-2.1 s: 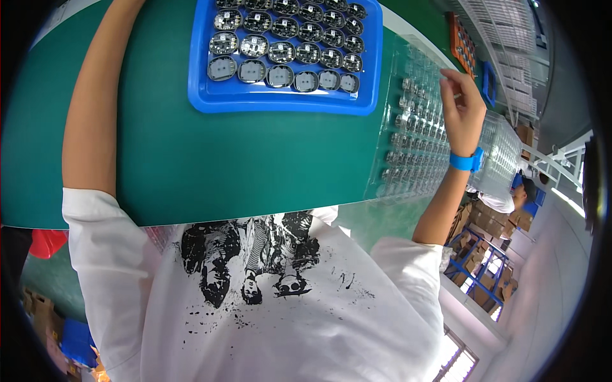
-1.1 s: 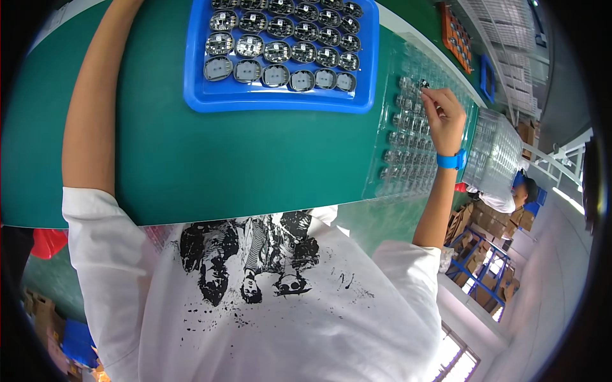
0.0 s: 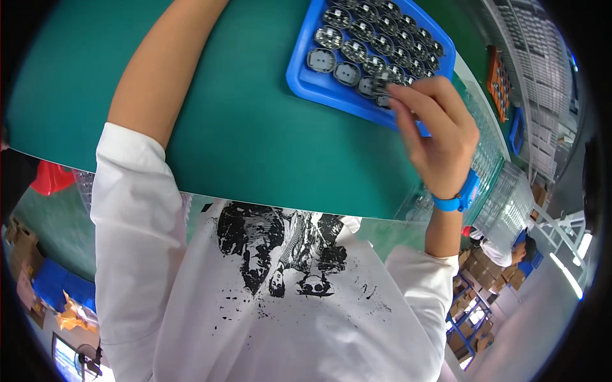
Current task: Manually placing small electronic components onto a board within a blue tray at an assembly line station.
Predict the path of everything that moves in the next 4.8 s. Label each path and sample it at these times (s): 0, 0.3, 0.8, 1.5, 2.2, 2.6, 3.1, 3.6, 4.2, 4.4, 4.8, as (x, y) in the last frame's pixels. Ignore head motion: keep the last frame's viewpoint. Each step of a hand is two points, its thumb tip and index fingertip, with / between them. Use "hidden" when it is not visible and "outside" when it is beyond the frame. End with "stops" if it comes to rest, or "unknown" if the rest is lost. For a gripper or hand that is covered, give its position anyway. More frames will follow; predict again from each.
small oval circuit board: (381, 85) (333, 64) (324, 67) stops
small oval circuit board: (382, 83) (334, 62) (327, 64) (329, 57) (347, 80) stops
small oval circuit board: hidden hidden hidden hidden hidden hidden hidden hidden (451, 143) (453, 144) (403, 105)
small oval circuit board: hidden hidden hidden hidden hidden hidden hidden hidden (450, 143) (452, 144) (403, 104)
right hand: (397, 102)/(393, 87) (350, 84)/(349, 73) (351, 79)/(343, 70) (353, 79)/(342, 66) (369, 97)/(366, 89) (361, 92)/(365, 87) (372, 93)/(369, 78) (487, 151)/(487, 143) (453, 152)/(456, 146) (454, 153)/(455, 147) (415, 126)/(414, 118)

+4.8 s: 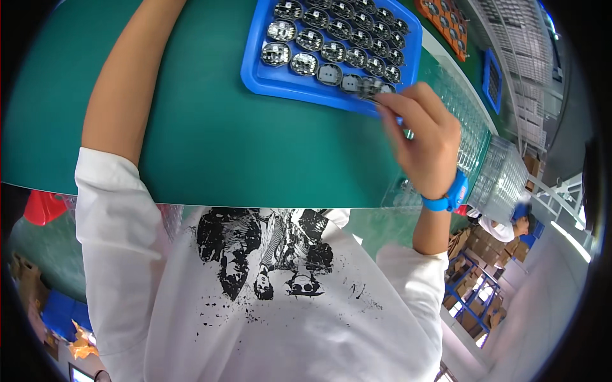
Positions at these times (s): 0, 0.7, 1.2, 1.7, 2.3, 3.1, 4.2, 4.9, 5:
small oval circuit board: (369, 88) (332, 75) (327, 74) stops
small oval circuit board: (370, 87) (334, 74) (369, 72) (353, 85) (350, 83) (348, 82) hidden (364, 88) (364, 88)
right hand: (386, 108)/(383, 100) (353, 90)/(352, 85) (383, 90)/(380, 76) (367, 102)/(365, 92) (359, 99)/(359, 90) (358, 96)/(357, 76) (325, 89)/(322, 75) (433, 141)/(434, 131) (434, 142)/(434, 135)

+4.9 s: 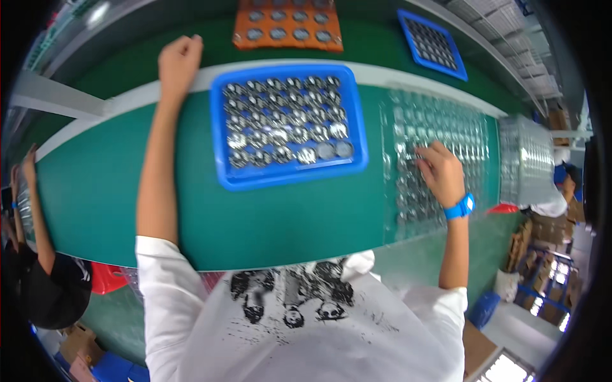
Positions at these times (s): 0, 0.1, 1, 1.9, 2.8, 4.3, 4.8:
small oval circuit board: hidden hidden (428, 147) (421, 142) (421, 143) (347, 142) (333, 143)
small oval circuit board: hidden hidden (428, 147) (422, 143) (421, 143) (347, 143) (335, 141)
orange fixture tray: (288, 23) (288, 23) (268, 21) (246, 22) (149, 106) (63, 183) (63, 183)
left hand: (198, 37)/(191, 54) (201, 39)/(192, 60) (207, 41)/(204, 33) (189, 44)/(187, 42) (119, 158)/(117, 154) (124, 158)/(135, 173) (175, 49)/(175, 73)
right hand: (423, 159)/(419, 150) (425, 160)/(422, 153) (432, 155)/(432, 148) (427, 150)/(427, 147) (430, 148)/(429, 145) (359, 153)/(359, 149) (343, 152)/(339, 146)

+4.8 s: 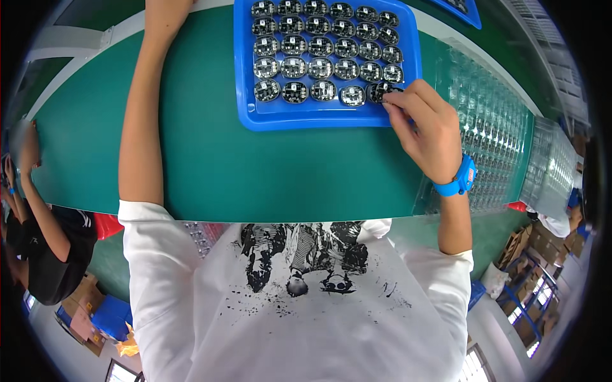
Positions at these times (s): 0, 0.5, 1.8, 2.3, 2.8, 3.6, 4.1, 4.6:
small oval circuit board: (383, 92) (381, 90) (396, 99) (397, 99) (398, 101) (397, 103) (398, 109) (393, 105)
right hand: (390, 106)/(388, 98) (386, 105)/(385, 98) (404, 110)/(404, 104) (401, 112)/(404, 107) (408, 112)/(405, 105) (410, 122)/(404, 112) (419, 127)/(408, 115) (410, 125)/(406, 113)

